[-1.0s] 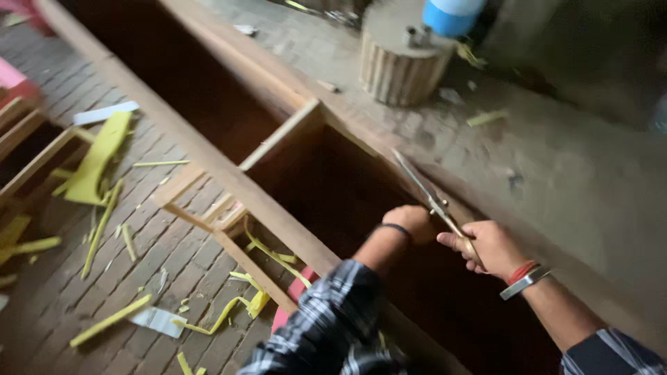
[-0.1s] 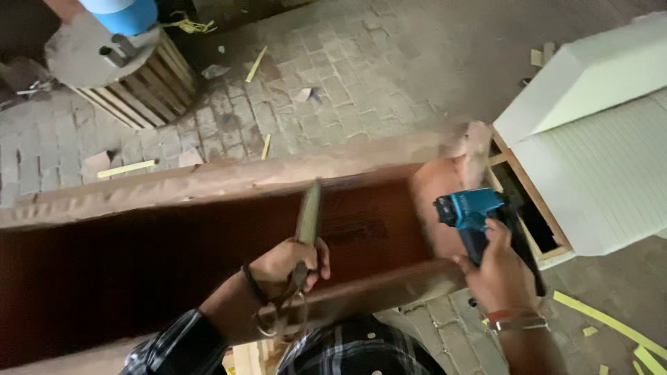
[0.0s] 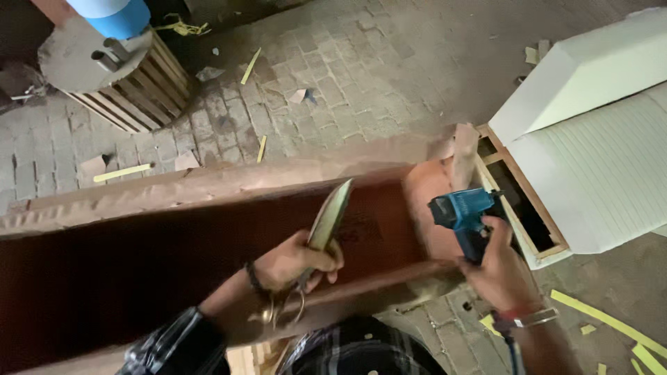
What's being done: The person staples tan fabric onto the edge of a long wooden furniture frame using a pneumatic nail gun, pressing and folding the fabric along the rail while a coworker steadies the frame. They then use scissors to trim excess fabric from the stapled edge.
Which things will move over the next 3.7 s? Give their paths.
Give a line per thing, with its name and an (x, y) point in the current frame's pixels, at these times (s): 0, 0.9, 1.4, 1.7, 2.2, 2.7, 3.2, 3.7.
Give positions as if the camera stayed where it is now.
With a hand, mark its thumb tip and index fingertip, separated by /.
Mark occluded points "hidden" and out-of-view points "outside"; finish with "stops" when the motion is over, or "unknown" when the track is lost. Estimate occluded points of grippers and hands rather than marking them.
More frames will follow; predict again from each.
large metal scissors with brass handles: (313, 255) (378, 140) (363, 150) (335, 154) (278, 166) (272, 169) (225, 175) (211, 163)
blue pneumatic nail gun: (468, 215) (474, 163) (467, 167) (452, 171) (418, 183) (372, 198) (316, 204) (286, 213)
left hand: (331, 262)/(335, 259) (426, 150)/(387, 141) (368, 145)/(367, 145) (340, 151)/(340, 150) (299, 172)/(288, 162) (281, 169)/(277, 165) (239, 175)/(232, 170) (223, 177)/(234, 163)
right hand: (460, 256)/(490, 217) (496, 169)/(472, 159) (487, 176)/(465, 161) (473, 174)/(448, 157) (448, 186)/(414, 166) (394, 197)/(370, 182) (342, 206)/(318, 188) (312, 219)/(288, 198)

